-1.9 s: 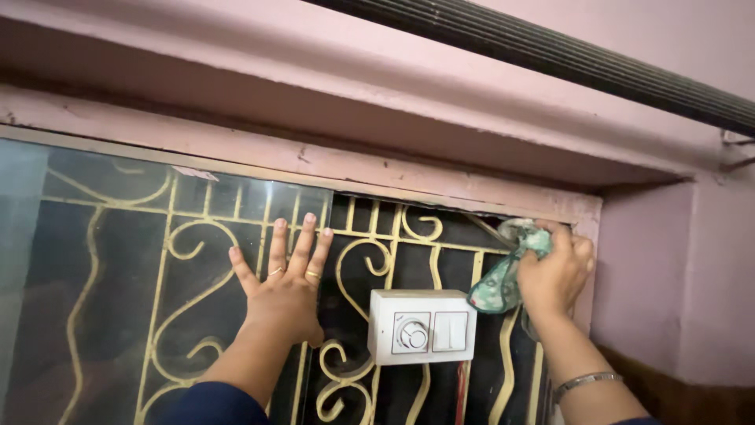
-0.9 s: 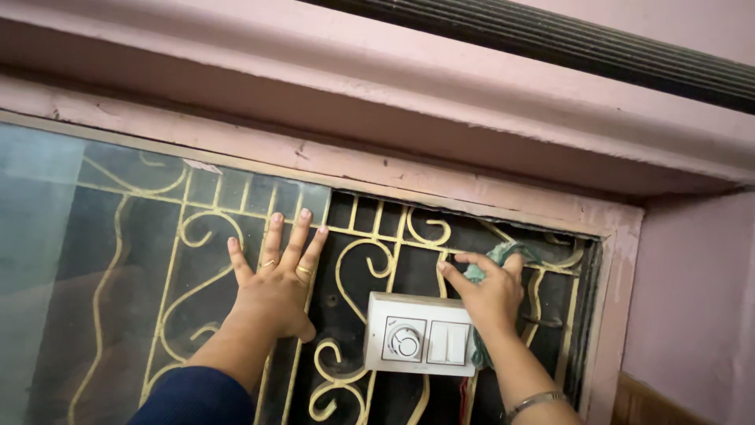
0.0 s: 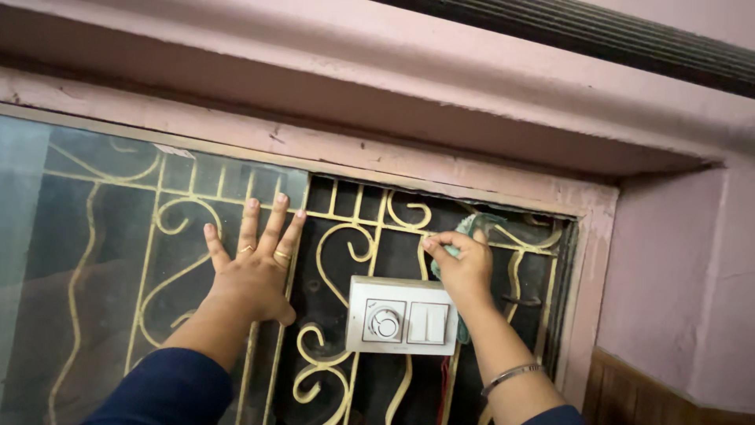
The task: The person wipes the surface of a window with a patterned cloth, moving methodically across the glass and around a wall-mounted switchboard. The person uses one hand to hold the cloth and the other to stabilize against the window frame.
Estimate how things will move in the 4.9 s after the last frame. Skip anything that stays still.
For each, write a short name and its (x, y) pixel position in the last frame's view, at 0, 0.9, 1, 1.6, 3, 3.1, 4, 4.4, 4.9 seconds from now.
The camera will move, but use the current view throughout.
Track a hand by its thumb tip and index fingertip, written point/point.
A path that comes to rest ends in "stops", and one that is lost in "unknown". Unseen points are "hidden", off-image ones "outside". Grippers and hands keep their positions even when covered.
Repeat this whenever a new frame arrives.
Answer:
green patterned cloth: (462, 242) (444, 246) (438, 245) (425, 236) (408, 231) (438, 230) (474, 236) (393, 255) (484, 233)
right hand: (426, 242)/(433, 240) (377, 265)/(381, 249) (373, 267)/(375, 251) (387, 247)/(389, 227) (414, 227)/(407, 197) (408, 239)/(397, 197) (438, 237)/(404, 203) (372, 211)/(431, 175) (450, 242)/(403, 207)

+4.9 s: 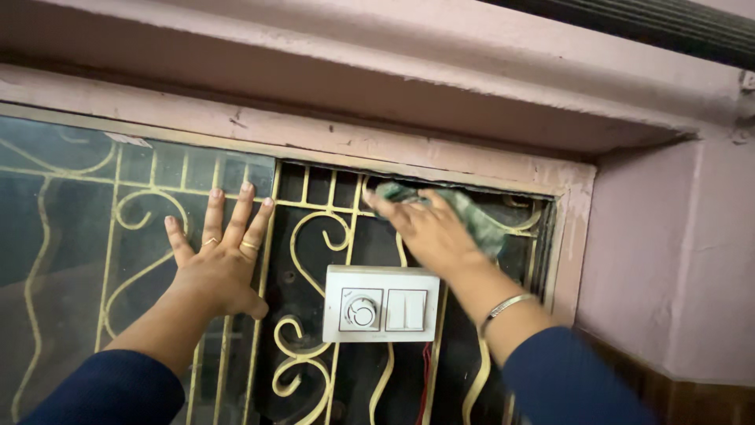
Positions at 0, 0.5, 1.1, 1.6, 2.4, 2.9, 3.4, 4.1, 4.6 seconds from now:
green patterned cloth: (454, 216) (430, 227) (363, 258) (367, 229) (351, 246) (298, 241) (286, 294) (330, 246) (331, 248)
left hand: (259, 319)/(266, 199) (259, 316)/(264, 197) (261, 316)/(266, 197) (257, 318)/(263, 198) (355, 248)/(317, 201) (287, 199)/(280, 206) (304, 202)/(272, 207) (336, 177)/(329, 165) (360, 206)/(350, 194)
right hand: (421, 227)/(370, 192) (375, 220)/(376, 171) (367, 225)/(372, 183) (360, 213)/(369, 176) (354, 233)/(361, 208) (388, 254)/(401, 218) (387, 256)/(405, 208) stops

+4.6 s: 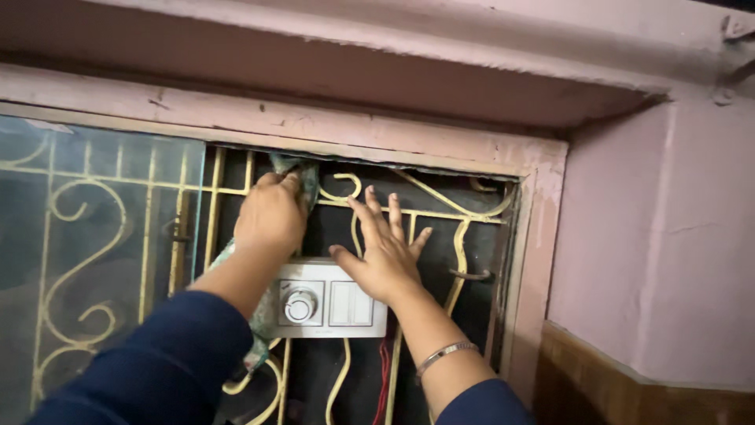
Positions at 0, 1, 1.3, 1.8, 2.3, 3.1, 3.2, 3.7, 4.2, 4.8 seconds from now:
green patterned cloth: (271, 242) (268, 229) (263, 233) (274, 228) (268, 232) (263, 233) (262, 232) (265, 236) (259, 240) (280, 212)
left hand: (302, 195)/(295, 183) (292, 235)/(286, 227) (310, 234)/(291, 231) (295, 220)/(288, 213) (292, 221)/(281, 209) (291, 220)/(282, 205) (291, 222)/(281, 208) (286, 220)/(281, 208) (288, 222)/(276, 202) (346, 205)/(333, 190)
right hand: (329, 254)/(351, 198) (340, 249)/(358, 197) (342, 248)/(360, 198) (448, 289)/(412, 253) (461, 287)/(428, 261) (453, 260)/(438, 223) (455, 256)/(443, 220) (459, 257)/(450, 222) (461, 258)/(455, 227) (466, 258)/(460, 234)

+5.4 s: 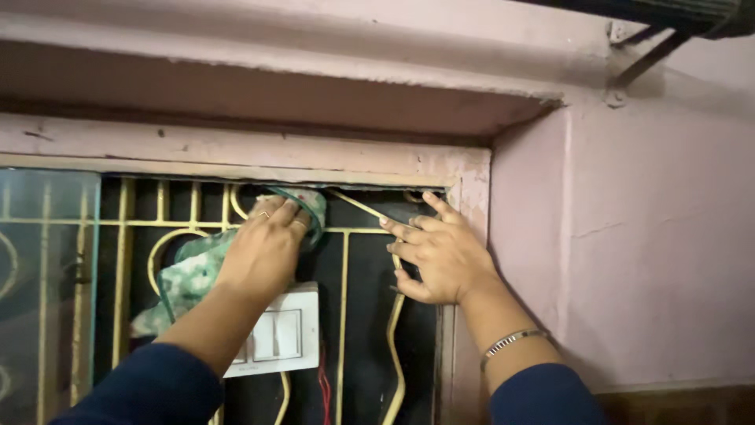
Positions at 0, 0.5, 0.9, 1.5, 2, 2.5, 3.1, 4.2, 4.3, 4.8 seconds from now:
green patterned cloth: (212, 260) (206, 273) (209, 268) (272, 267) (231, 266) (281, 273) (277, 254) (325, 271) (321, 270) (345, 284)
left hand: (292, 232)/(305, 211) (296, 237)/(302, 220) (304, 234)/(308, 217) (368, 242)/(372, 238) (314, 238)/(320, 226) (376, 240)/(384, 226) (328, 223)/(336, 210) (420, 252)/(428, 232) (414, 253)/(420, 237) (344, 250)/(341, 248)
right hand: (399, 274)/(395, 251) (397, 272)/(396, 250) (399, 269)/(396, 250) (403, 268)/(401, 245) (410, 265)/(404, 235) (416, 260)/(420, 218) (416, 262)/(417, 217) (423, 260)/(422, 211) (419, 261)/(420, 211) (417, 257)/(419, 211)

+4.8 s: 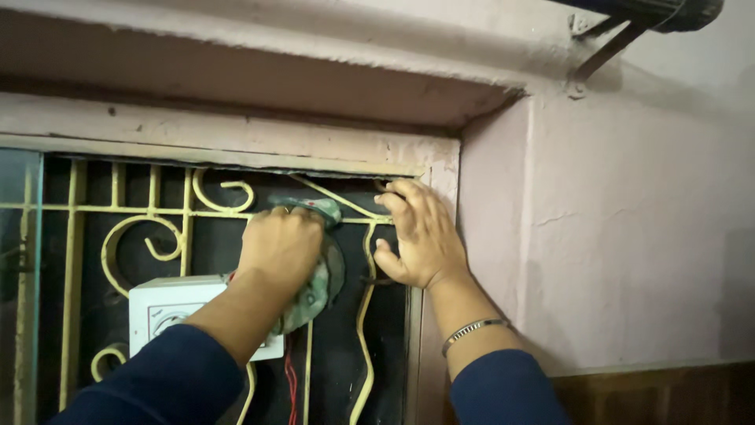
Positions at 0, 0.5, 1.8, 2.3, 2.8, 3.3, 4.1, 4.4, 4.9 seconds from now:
green patterned cloth: (309, 272) (284, 264) (380, 276) (371, 285) (373, 301) (374, 331) (376, 350) (370, 359) (369, 362)
left hand: (309, 237)/(306, 235) (316, 255)/(309, 253) (365, 244)/(357, 243) (379, 237)/(348, 234) (382, 266)/(354, 265) (379, 334)/(352, 300) (368, 337)/(348, 335) (370, 297)/(353, 287) (353, 311)/(345, 308)
right hand: (382, 244)/(383, 198) (380, 241)/(382, 197) (389, 228)/(393, 189) (388, 227)/(392, 189) (387, 228)/(390, 188) (385, 226)/(389, 189) (381, 225)/(390, 191) (381, 229)/(387, 194) (369, 229)/(369, 197)

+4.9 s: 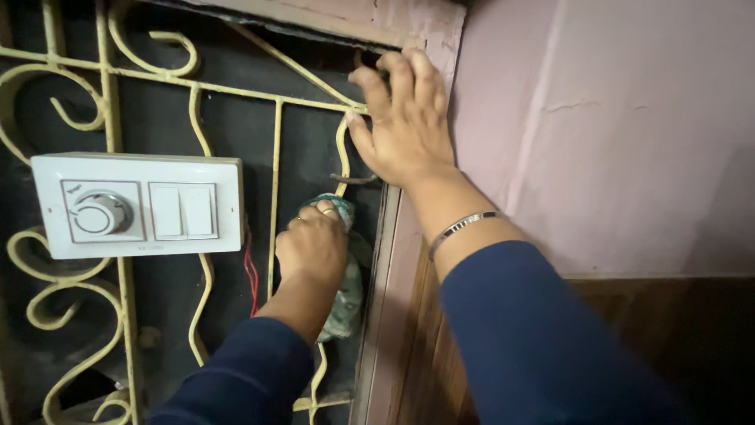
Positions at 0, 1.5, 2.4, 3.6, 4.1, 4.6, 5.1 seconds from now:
green patterned cloth: (342, 272) (351, 289) (339, 338) (323, 418) (328, 424) (329, 278) (259, 365)
left hand: (327, 218)/(318, 215) (347, 253)/(323, 246) (339, 294)/(320, 285) (320, 383)/(306, 375) (332, 371)/(314, 373) (340, 219)/(309, 207) (277, 300)/(253, 271)
right hand: (350, 119)/(354, 75) (455, 292)/(434, 244) (439, 243)/(424, 217) (445, 239)/(439, 214) (445, 239)/(439, 214) (449, 239)/(446, 215) (449, 236)/(447, 213)

